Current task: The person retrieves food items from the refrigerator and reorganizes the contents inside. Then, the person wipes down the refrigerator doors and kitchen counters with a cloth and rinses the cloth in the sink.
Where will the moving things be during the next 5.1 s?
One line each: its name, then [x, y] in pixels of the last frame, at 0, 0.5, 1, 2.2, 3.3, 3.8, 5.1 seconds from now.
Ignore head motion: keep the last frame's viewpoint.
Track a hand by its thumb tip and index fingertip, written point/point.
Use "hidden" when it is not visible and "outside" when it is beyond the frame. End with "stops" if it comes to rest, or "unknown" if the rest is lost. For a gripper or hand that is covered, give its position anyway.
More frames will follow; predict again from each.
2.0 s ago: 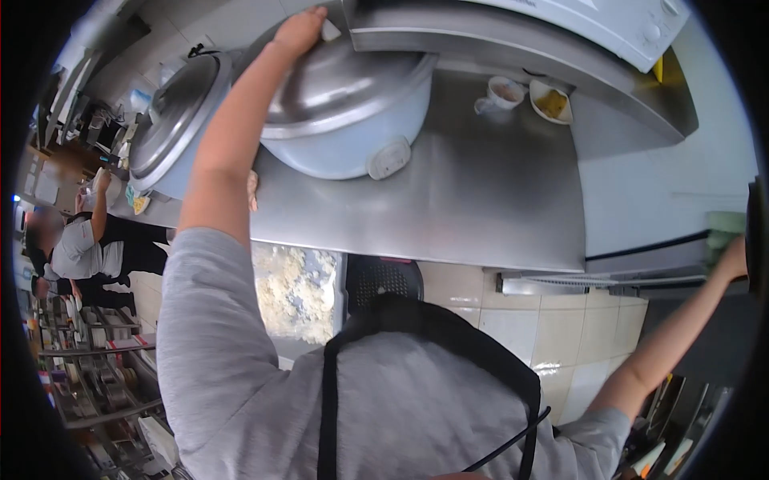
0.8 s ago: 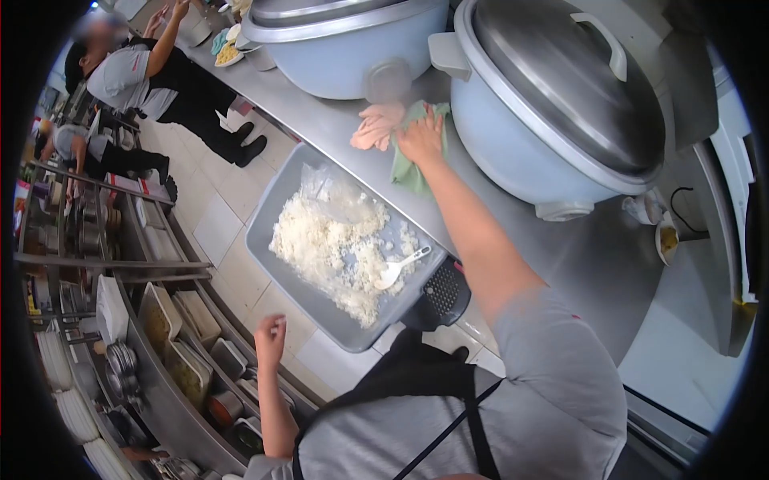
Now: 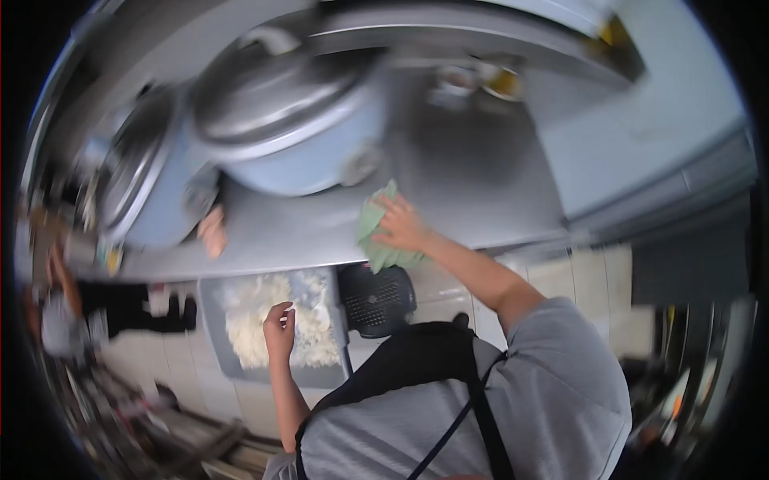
green cleaning cloth: [387, 230] [545, 240] [648, 347] [684, 335] [702, 367] [699, 384] [729, 316]
left hand: [293, 309]/[292, 303] [449, 300]/[451, 292] [611, 323]/[613, 317] [684, 337]/[694, 337] [709, 338]/[707, 340] [700, 337]/[698, 334] [731, 313]/[729, 314]
right hand: [378, 236]/[381, 220] [557, 238]/[556, 240] [662, 344]/[661, 331] [689, 341]/[685, 335] [705, 369]/[704, 371] [703, 389]/[700, 387] [727, 314]/[727, 314]

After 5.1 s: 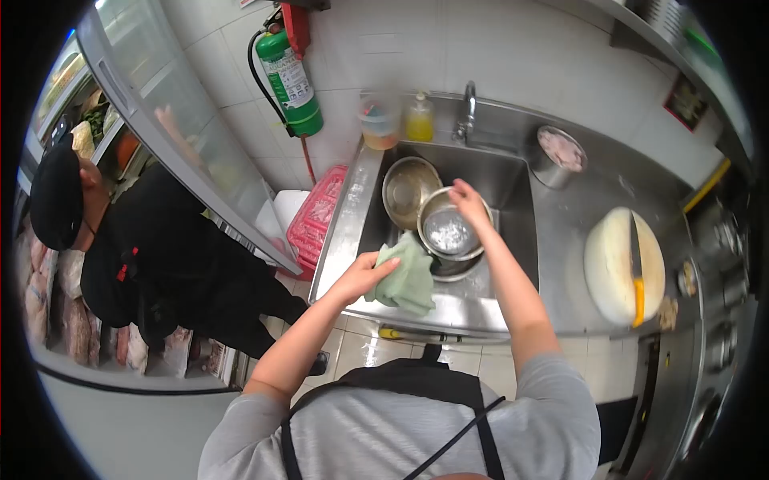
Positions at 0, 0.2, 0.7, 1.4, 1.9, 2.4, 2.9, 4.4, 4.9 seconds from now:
green cleaning cloth: [405, 275] [408, 227] [429, 208] [451, 181] [457, 165] [458, 165] [417, 191] hidden hidden
left hand: [397, 258]/[403, 263] [395, 218]/[401, 220] [427, 187]/[429, 187] [458, 156]/[455, 157] [453, 154]/[458, 160] [452, 155]/[451, 156] [398, 180]/[407, 180] [401, 181]/[411, 186] [428, 177]/[427, 200]
right hand: [448, 189]/[456, 177] [458, 140]/[474, 135] [441, 157]/[438, 158] [460, 167]/[456, 159] [464, 161]/[461, 156] [440, 140]/[440, 131] [431, 170]/[418, 170] [408, 207]/[405, 191] [411, 212]/[412, 219]

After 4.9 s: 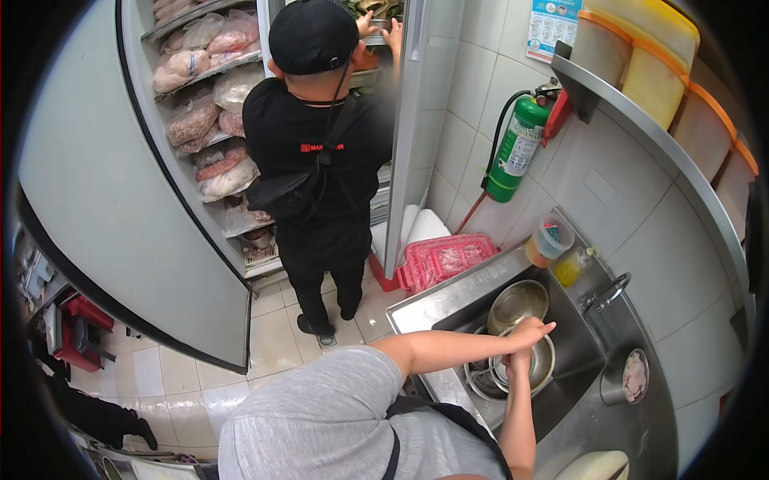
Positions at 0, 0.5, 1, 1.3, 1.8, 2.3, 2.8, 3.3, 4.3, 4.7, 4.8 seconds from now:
green cleaning cloth: hidden [520, 352] [447, 334] [365, 350] [298, 397] [256, 435] [216, 473] [173, 420] [114, 361] [105, 350] [100, 343]
left hand: [553, 320]/[536, 332] [557, 326]/[532, 333] [456, 297]/[446, 310] [360, 310]/[353, 327] [275, 364]/[277, 381] [221, 413]/[229, 428] [186, 465]/[198, 475] [152, 415]/[156, 416] [107, 363]/[107, 357] [101, 354]/[102, 353] [96, 349]/[98, 349]
right hand: [517, 329]/[513, 334] [502, 354]/[507, 354] [565, 333]/[556, 329] [502, 361]/[503, 356] [458, 337]/[458, 327] [304, 401]/[296, 392] [224, 441]/[220, 435] [198, 416]/[194, 411] [116, 350]/[119, 352] [104, 338]/[106, 337] [98, 331]/[101, 333]

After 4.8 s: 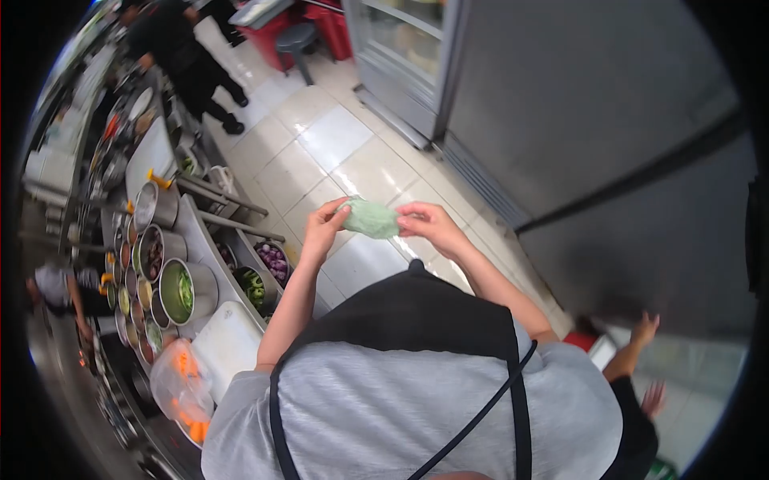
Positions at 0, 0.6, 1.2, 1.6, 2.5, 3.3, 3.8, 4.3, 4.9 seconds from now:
green cleaning cloth: [371, 218] [292, 144] [262, 73] [272, 22] [253, 13] outside hidden hidden hidden
left hand: [347, 205]/[348, 198] [282, 158]/[284, 153] [247, 63]/[251, 57] [248, 18]/[257, 14] [246, 9]/[253, 13] [222, 16]/[223, 20] [227, 12]/[228, 14] [277, 6]/[275, 7] [248, 84]/[248, 88]
right hand: [399, 221]/[395, 214] [301, 134]/[304, 133] [261, 62]/[254, 75] [273, 16]/[262, 22] [255, 7]/[253, 5] outside [229, 23]/[223, 29] [239, 43]/[233, 52] [206, 137]/[203, 149]

